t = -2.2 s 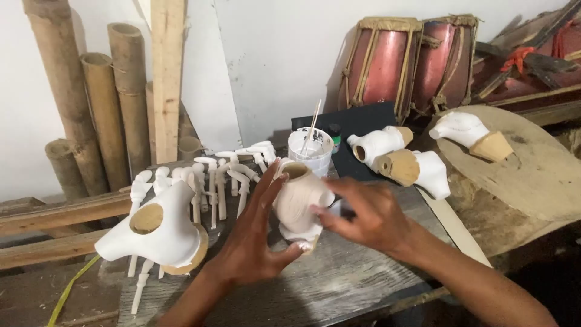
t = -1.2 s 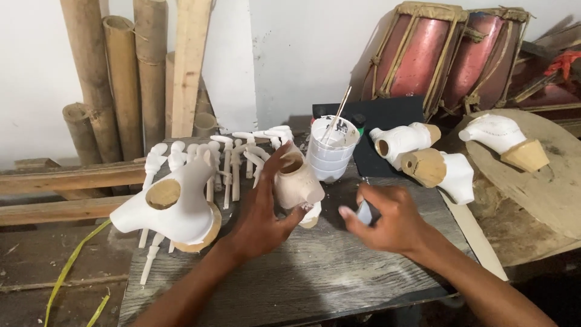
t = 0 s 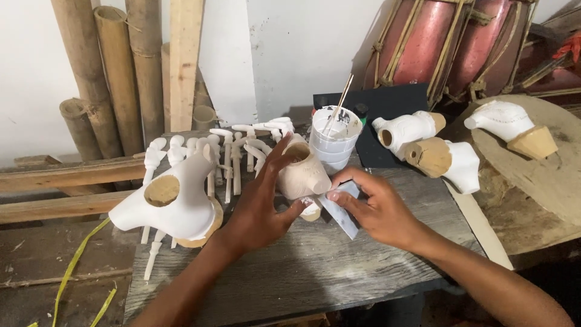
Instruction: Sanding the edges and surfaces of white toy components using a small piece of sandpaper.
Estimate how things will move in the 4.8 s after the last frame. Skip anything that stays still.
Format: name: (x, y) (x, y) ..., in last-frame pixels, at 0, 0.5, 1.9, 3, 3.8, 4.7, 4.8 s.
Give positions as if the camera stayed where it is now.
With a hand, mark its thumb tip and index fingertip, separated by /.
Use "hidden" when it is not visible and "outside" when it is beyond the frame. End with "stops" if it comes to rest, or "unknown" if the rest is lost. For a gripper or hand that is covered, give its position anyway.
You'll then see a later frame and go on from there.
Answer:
folded gray-blue sandpaper: (341, 210) (334, 206) (329, 213) (341, 204) (334, 214) (332, 208) (328, 210)
left hand: (304, 203)/(301, 154) (303, 198)/(297, 148) (301, 191)/(304, 151) (299, 190)/(304, 154) stops
right hand: (332, 195)/(325, 190) (327, 195)/(331, 186) (310, 203)/(328, 203) (327, 197)/(346, 199) (323, 204)/(345, 203) (320, 202)/(337, 203) (314, 203)/(330, 207)

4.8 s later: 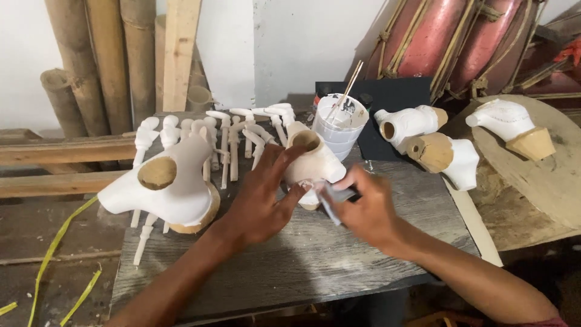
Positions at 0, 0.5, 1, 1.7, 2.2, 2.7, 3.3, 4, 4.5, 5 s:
small white puppet torso: (312, 164) (318, 165) (320, 168) (319, 167) (321, 171) (325, 170) (332, 169) stops
folded gray-blue sandpaper: (333, 200) (343, 198) (348, 201) (348, 199) (338, 206) (337, 207) (329, 213) stops
left hand: (306, 183)/(311, 145) (302, 183)/(313, 145) (305, 185)/(315, 142) (307, 185)/(317, 142) (304, 188)/(318, 149) (312, 186)/(323, 148) (316, 188)/(326, 147) (315, 186)/(318, 145) (313, 185)/(321, 146) (314, 190)/(321, 148)
right hand: (318, 192)/(335, 197) (328, 183)/(349, 184) (342, 190)/(347, 191) (353, 198)/(355, 193) (349, 208)/(349, 205) (349, 211)/(346, 206) (340, 214)/(341, 211) (334, 203)/(342, 210) (335, 204)/(348, 213) (331, 203)/(343, 215)

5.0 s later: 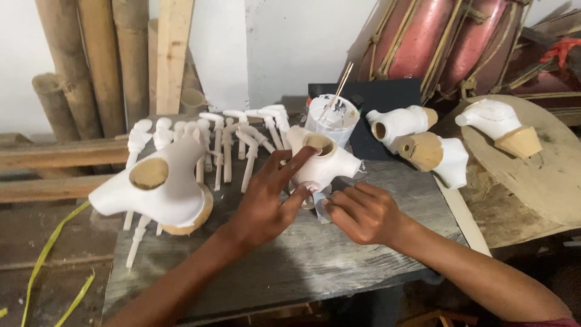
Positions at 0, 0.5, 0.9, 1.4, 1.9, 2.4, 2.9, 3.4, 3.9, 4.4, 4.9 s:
folded gray-blue sandpaper: (322, 207) (320, 210) (324, 216) (324, 208) (318, 210) (315, 215) (313, 216) (309, 217) (312, 216) (311, 219) (325, 212)
left hand: (307, 187)/(313, 146) (314, 192)/(296, 133) (318, 199)/(292, 145) (320, 190)/(301, 151) (322, 190)/(299, 153) (327, 190)/(302, 153) (326, 193)/(300, 153) (323, 188)/(296, 154) (327, 190)/(298, 151) (324, 191)/(296, 153) (326, 190)/(300, 149)
right hand: (324, 200)/(336, 212) (323, 204)/(337, 217) (325, 207)/(340, 218) (326, 203)/(336, 213) (323, 202)/(334, 217) (322, 207)/(334, 222) (316, 207)/(333, 222) (313, 209)/(325, 221) (313, 212)/(331, 223) (312, 214)/(324, 223) (327, 209)/(339, 218)

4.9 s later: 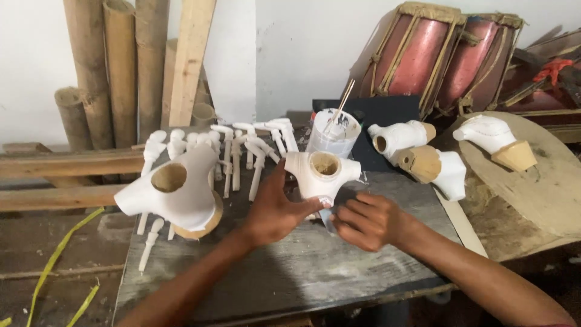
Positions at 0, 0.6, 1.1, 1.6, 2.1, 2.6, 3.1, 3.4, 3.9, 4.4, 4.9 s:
small white puppet torso: (321, 178) (320, 177) (318, 178) (315, 175) (314, 173) (312, 172) (314, 173) (313, 172) stops
folded gray-blue sandpaper: (328, 220) (327, 218) (322, 220) (313, 220) (310, 220) (314, 218) (306, 220) (315, 216) (339, 204) (342, 204) (344, 203)
left hand: (330, 198)/(305, 160) (328, 201)/(302, 161) (326, 204)/(305, 166) (322, 198)/(298, 164) (322, 195)/(295, 162) (320, 192)/(294, 160) (323, 193)/(295, 163) (322, 192)/(294, 161) (323, 195)/(295, 159) (319, 208)/(279, 135) (311, 208)/(285, 139)
right hand: (330, 217)/(342, 226) (330, 214)/(343, 224) (326, 216)/(332, 226) (313, 214)/(327, 225) (313, 215)/(324, 223) (315, 211)/(327, 221) (306, 218)/(319, 226) (318, 212)/(329, 221) (343, 203)/(353, 215) (350, 194)/(329, 181) (349, 197)/(334, 183)

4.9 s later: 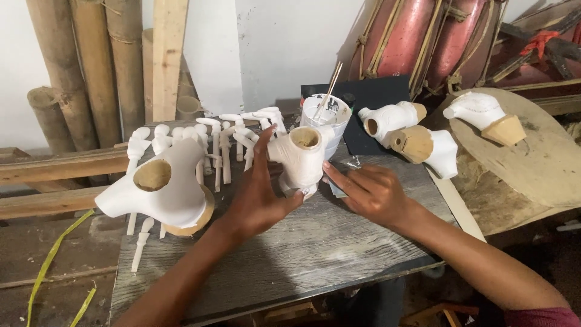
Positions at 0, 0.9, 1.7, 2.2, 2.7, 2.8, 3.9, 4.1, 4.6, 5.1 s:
small white puppet torso: (300, 159) (300, 177) (299, 165) (292, 161) (287, 163) (289, 163) (291, 165) (292, 165) (293, 166) (292, 161)
folded gray-blue sandpaper: (337, 189) (343, 195) (337, 181) (314, 198) (315, 195) (308, 200) (311, 200) (311, 200) (313, 198) (308, 195)
left hand: (303, 196)/(271, 126) (292, 208)/(288, 159) (300, 184)/(305, 142) (292, 178)/(295, 133) (287, 177)/(290, 134) (290, 175)/(292, 132) (292, 178)/(294, 135) (293, 178)/(293, 137) (295, 180)/(297, 140) (294, 176)/(298, 134)
right hand: (341, 182)/(325, 169) (341, 186)/(327, 177) (333, 178)/(325, 162) (319, 199)/(318, 196) (316, 196)/(319, 195) (307, 193)/(314, 196) (309, 187)/(319, 196) (308, 186)/(317, 196) (314, 193)/(318, 193) (310, 186)/(312, 191)

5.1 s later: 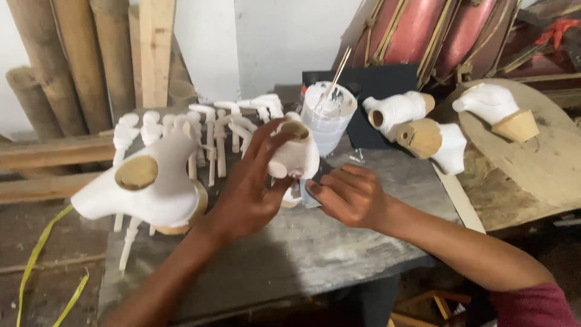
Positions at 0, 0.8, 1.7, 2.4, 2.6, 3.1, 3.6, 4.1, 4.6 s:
small white puppet torso: (294, 158) (294, 160) (291, 159) (299, 162) (302, 162) (305, 163) (303, 163) stops
folded gray-blue sandpaper: (310, 194) (305, 199) (346, 175) (317, 179) (312, 191) (318, 185) (312, 195) (315, 183) (312, 182)
left hand: (296, 175)/(302, 129) (294, 175)/(297, 133) (303, 189)/(289, 127) (286, 184)/(303, 123) (294, 183)/(305, 129) (285, 188)/(309, 137) (296, 210)/(306, 139) (295, 207)/(303, 135) (297, 202)/(298, 134)
right hand: (312, 186)/(313, 190) (309, 202)/(310, 198) (341, 163)/(345, 170) (323, 174)/(319, 174) (321, 181)/(313, 184) (330, 174)/(321, 179) (327, 182)/(313, 188) (316, 177)/(324, 177) (331, 170)/(320, 183)

